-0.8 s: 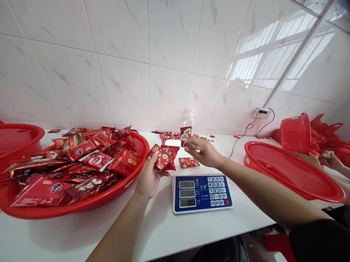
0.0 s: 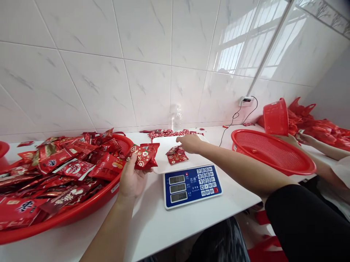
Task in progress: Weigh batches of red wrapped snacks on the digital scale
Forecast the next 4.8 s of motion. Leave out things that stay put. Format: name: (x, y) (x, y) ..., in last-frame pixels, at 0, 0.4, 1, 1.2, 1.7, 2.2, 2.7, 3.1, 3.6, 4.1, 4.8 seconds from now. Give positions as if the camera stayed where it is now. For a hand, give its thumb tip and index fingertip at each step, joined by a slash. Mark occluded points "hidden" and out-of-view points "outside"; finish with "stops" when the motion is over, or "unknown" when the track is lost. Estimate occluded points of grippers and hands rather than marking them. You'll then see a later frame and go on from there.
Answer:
red snack packet with white QR label: (151, 153) (157, 153) (167, 140) (163, 152) stops
red floral-pattern snack packet: (141, 157) (150, 158) (138, 155) (137, 156) (141, 157) (142, 156) (177, 158) (178, 149) (184, 141) (173, 153) (155, 153)
left hand: (136, 153)/(142, 152) (152, 160)/(153, 154) (137, 155)/(136, 148) (136, 154)/(135, 148) (140, 155)/(139, 149) (140, 155)/(139, 148) (164, 167)/(161, 158) (161, 166)/(157, 155) (153, 161)/(154, 156) (165, 166)/(163, 158) (154, 160)/(158, 159)
right hand: (181, 146)/(178, 143) (164, 150)/(163, 145) (170, 133)/(168, 136) (174, 142)/(170, 138) (179, 153)/(173, 151) (178, 162)/(173, 158) (177, 166)/(171, 157) (182, 145)/(184, 149) (189, 138)/(193, 142) (178, 149)/(182, 152) (184, 150)/(181, 151)

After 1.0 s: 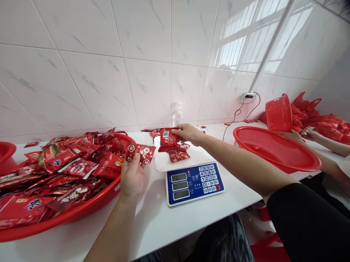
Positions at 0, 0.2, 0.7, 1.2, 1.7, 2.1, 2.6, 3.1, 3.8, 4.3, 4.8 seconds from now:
red snack packet with white QR label: (168, 138) (165, 150) stops
red floral-pattern snack packet: (140, 154) (139, 154) (143, 155) (144, 155) (179, 156) (180, 147) (186, 139) (175, 151) (157, 152) (168, 161) (171, 160)
left hand: (139, 153)/(138, 146) (138, 153)/(137, 146) (142, 153)/(141, 147) (142, 153)/(141, 146) (166, 165)/(163, 156) (163, 164)/(159, 153) (155, 159)/(156, 154) (167, 164)/(165, 156) (156, 159)/(160, 157) (165, 162)/(163, 162) (166, 166)/(166, 161)
right hand: (171, 132)/(170, 134) (175, 140)/(172, 136) (180, 150)/(175, 149) (180, 160)/(175, 156) (179, 164)/(172, 155) (184, 143)/(185, 146) (190, 136)/(195, 139) (179, 147)/(183, 150) (186, 148)/(183, 149) (179, 164)/(173, 159) (178, 165)/(174, 160)

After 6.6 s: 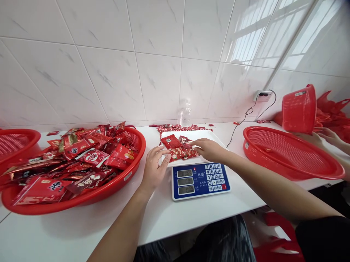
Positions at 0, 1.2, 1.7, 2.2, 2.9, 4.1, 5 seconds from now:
red floral-pattern snack packet: (189, 153) (190, 154) (224, 133) (267, 149) stops
red snack packet with white QR label: (171, 142) (171, 142) (171, 142) (171, 142) (173, 142) (185, 137) hidden
red floral-pattern snack packet: (175, 154) (175, 154) (175, 154) (175, 154) (174, 148) (189, 148) hidden
small dark red packet with white lettering: (185, 142) (185, 142) (185, 142) (185, 142) (185, 142) (185, 142) (221, 143)
left hand: (169, 156)/(170, 153) (169, 155)/(170, 153) (168, 155)/(169, 152) (164, 153)/(166, 151) (162, 153)/(164, 150) stops
right hand: (195, 148)/(189, 146) (195, 157)/(190, 154) (233, 134)/(232, 138) (202, 148)/(200, 134) (170, 150)/(172, 140) (184, 145)/(180, 136) (220, 146)/(219, 139)

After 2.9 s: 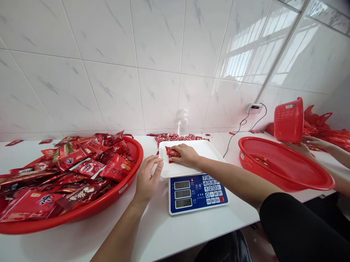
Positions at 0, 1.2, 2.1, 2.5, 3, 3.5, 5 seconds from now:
red snack packet with white QR label: (172, 152) (184, 148) hidden hidden hidden hidden hidden
red floral-pattern snack packet: (173, 158) (190, 159) hidden hidden hidden hidden hidden
small dark red packet with white lettering: (184, 152) (184, 152) (217, 154) (234, 143) hidden hidden hidden
left hand: (161, 164)/(163, 161) (162, 163)/(163, 160) (162, 162)/(162, 159) (162, 162)/(163, 159) (166, 166)/(167, 163) (128, 166)/(130, 160) (131, 168)/(128, 165)
right hand: (169, 160)/(171, 150) (183, 155)/(179, 147) (218, 157)/(216, 149) (239, 148)/(232, 143) (225, 171)/(224, 161) (193, 221)/(186, 221) (191, 212)/(185, 213)

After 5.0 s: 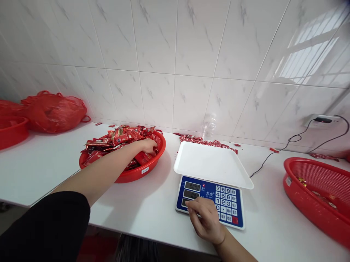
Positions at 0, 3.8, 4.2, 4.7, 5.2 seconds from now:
orange-red packet with yellow lettering: hidden hidden (153, 139) (191, 147) (191, 164)
left hand: (155, 155)/(153, 152) (151, 156)/(149, 156) (154, 137)/(150, 139) (189, 145)/(187, 148) (198, 152)/(198, 144)

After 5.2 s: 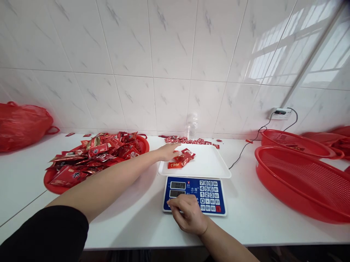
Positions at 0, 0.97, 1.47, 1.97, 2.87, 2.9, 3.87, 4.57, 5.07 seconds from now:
small dark red wrapped candy: hidden hidden hidden hidden (172, 145) (172, 144) (149, 159) stops
left hand: (182, 153)/(182, 145) (143, 145)/(145, 145) unknown
right hand: (174, 207)/(168, 207) (174, 210)/(167, 208) (174, 209)/(168, 207) (173, 209)/(167, 208) (174, 207)/(168, 207) (174, 207)/(168, 207) (182, 167)/(181, 157) (171, 165)/(173, 152) (183, 159)/(184, 150)

